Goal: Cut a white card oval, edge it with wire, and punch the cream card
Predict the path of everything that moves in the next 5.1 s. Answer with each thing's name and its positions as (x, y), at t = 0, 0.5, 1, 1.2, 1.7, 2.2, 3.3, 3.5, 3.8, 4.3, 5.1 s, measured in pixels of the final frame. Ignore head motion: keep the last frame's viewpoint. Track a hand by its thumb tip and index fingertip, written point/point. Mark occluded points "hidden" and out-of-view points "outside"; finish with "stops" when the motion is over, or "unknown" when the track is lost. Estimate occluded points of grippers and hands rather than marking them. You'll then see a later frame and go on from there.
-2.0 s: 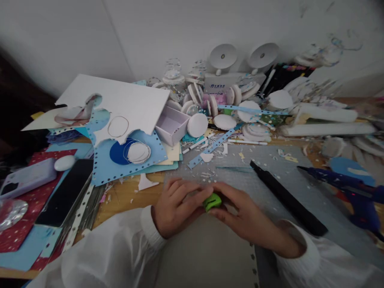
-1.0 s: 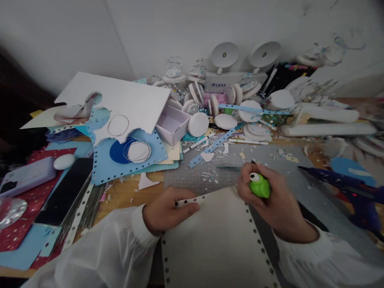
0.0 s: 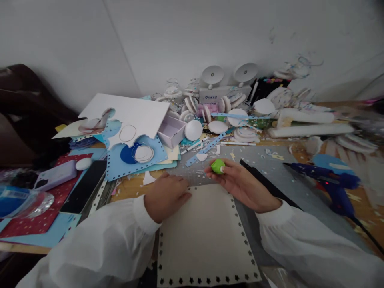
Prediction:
green craft punch: (218, 167) (217, 172) (212, 175) (214, 176) (213, 169) (211, 175) (203, 194) (203, 194) (203, 193) (204, 194) (202, 189)
cream card with punched edges: (205, 234) (192, 231) (193, 228) (196, 229) (196, 227) (195, 228) (193, 233) stops
left hand: (188, 194)/(186, 193) (180, 185)/(185, 189) (189, 187)/(187, 190) (192, 189)/(190, 193) (193, 190)/(191, 193) (193, 191)/(191, 195) (193, 196)/(192, 199) (193, 197)/(194, 200) (193, 196)/(192, 200) (193, 197)/(191, 202) (196, 198)/(191, 206)
right hand: (221, 168)/(214, 164) (217, 178)/(214, 169) (211, 184)/(207, 172) (210, 185)/(204, 174) (210, 172)/(207, 168) (206, 186)/(206, 171) (203, 204)/(192, 187) (202, 206)/(193, 187) (202, 205)/(193, 187) (204, 206)/(194, 188) (199, 189)/(198, 188)

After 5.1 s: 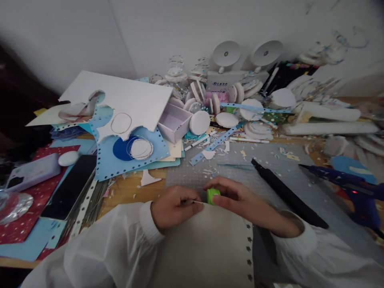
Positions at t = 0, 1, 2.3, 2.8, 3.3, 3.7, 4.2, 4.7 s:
green craft punch: (213, 196) (212, 206) (212, 203) (212, 200) (216, 201) (216, 201) (213, 191) (213, 194)
cream card with punched edges: (205, 249) (204, 247) (204, 247) (203, 251) (206, 254) (207, 254) (208, 241) (206, 241)
left hand: (205, 206)/(198, 214) (202, 204)/(193, 215) (204, 200)/(196, 203) (211, 223)/(203, 196) (225, 226)/(205, 201) (226, 224)/(205, 204) (219, 208)/(205, 190) (205, 201)/(202, 195)
right hand: (211, 198)/(207, 193) (208, 224)/(204, 202) (206, 219)/(207, 203) (209, 209)/(213, 203) (212, 210)/(217, 204) (215, 209)/(214, 204) (211, 198)/(209, 188) (208, 207)/(211, 195)

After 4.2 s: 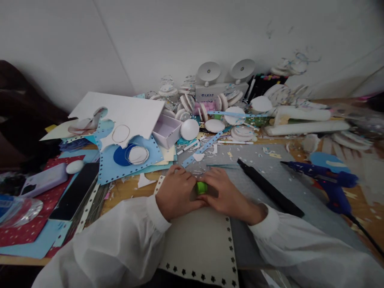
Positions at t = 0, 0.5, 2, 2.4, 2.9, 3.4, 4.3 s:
green craft punch: (202, 189) (201, 191) (196, 202) stops
teal tweezers: (223, 166) (223, 166) (219, 163) (213, 176) (217, 181) (215, 178) (205, 181)
left hand: (207, 204)/(195, 188) (195, 198)/(192, 193) (200, 211)/(198, 196) (200, 208)/(197, 194) (200, 207)/(196, 194) (199, 205)/(196, 193) (200, 210)/(194, 193)
right hand: (199, 195)/(197, 186) (196, 203)/(198, 192) (222, 167)/(215, 164) (215, 175)/(215, 172) (213, 184)/(211, 182) (215, 180)/(214, 175) (211, 181)/(206, 180)

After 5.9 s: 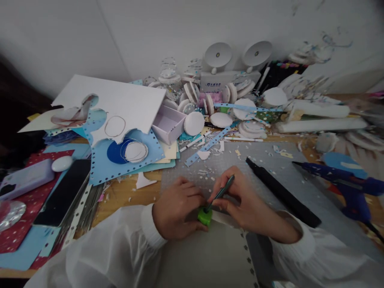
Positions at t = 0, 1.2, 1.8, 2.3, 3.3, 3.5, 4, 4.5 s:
green craft punch: (205, 216) (205, 195) (211, 194) (210, 194) (209, 195) (209, 197) (209, 195) (210, 191)
cream card with punched edges: (206, 255) (203, 249) (200, 244) (200, 244) (200, 254) (203, 253) (203, 252) (197, 245)
teal tweezers: (222, 192) (228, 160) stops
left hand: (213, 232)/(208, 209) (205, 206)/(197, 203) (198, 197)/(192, 206) (197, 197)/(196, 203) (224, 222)/(203, 195) (222, 222)/(202, 195) (219, 220)/(203, 195) (195, 200)/(190, 204)
right hand: (214, 200)/(221, 189) (205, 208)/(204, 189) (210, 206)/(207, 187) (208, 207)/(205, 189) (210, 203)/(204, 192) (210, 204)/(204, 191) (208, 204)/(204, 193) (207, 203)/(204, 186)

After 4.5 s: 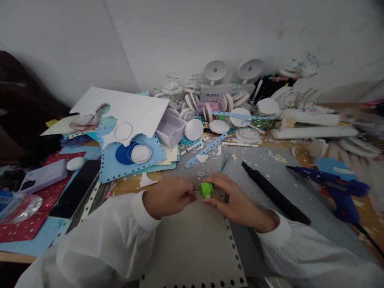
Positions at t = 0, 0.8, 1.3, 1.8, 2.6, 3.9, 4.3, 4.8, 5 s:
green craft punch: (206, 190) (215, 176) (208, 187) (211, 172) (216, 172) (205, 192) stops
cream card with punched edges: (193, 238) (186, 236) (191, 237) (190, 236) (189, 235) (184, 239) (186, 240) (188, 239) (189, 239)
left hand: (193, 198)/(189, 202) (196, 191)/(196, 176) (213, 196)/(209, 183) (192, 200)/(188, 183) (193, 193)/(192, 198) (191, 196)/(188, 203) (193, 196)/(191, 203) (194, 194)/(194, 200) (194, 193)/(193, 200)
right hand: (203, 200)/(201, 185) (221, 171)/(207, 184) (212, 187)/(203, 190) (208, 180)/(210, 169) (218, 178)/(212, 170) (204, 202)/(201, 187) (204, 204)/(200, 190) (203, 209)/(199, 187) (201, 207)/(200, 190)

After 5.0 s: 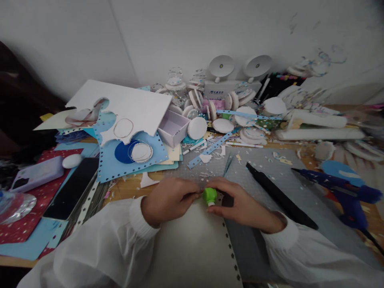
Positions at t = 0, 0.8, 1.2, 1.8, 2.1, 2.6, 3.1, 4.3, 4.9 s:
green craft punch: (210, 196) (210, 197) (211, 197) (210, 192) (210, 192) (208, 195) (217, 182) (206, 184) (229, 163)
cream card with punched edges: (193, 244) (199, 249) (200, 248) (201, 243) (201, 243) (197, 245) (195, 241) stops
left hand: (198, 195)/(197, 202) (219, 220)/(203, 195) (217, 217)/(206, 197) (213, 209)/(202, 190) (202, 200)/(197, 198) (198, 200)/(194, 201) (199, 197)/(191, 200) (204, 192)/(210, 178) (209, 203)/(202, 187)
right hand: (206, 210)/(204, 192) (207, 205)/(205, 194) (210, 204)/(207, 196) (208, 198)/(206, 189) (206, 199)/(206, 191) (204, 205)/(203, 194) (213, 188)/(212, 177) (206, 188)/(200, 187) (225, 169)/(230, 161)

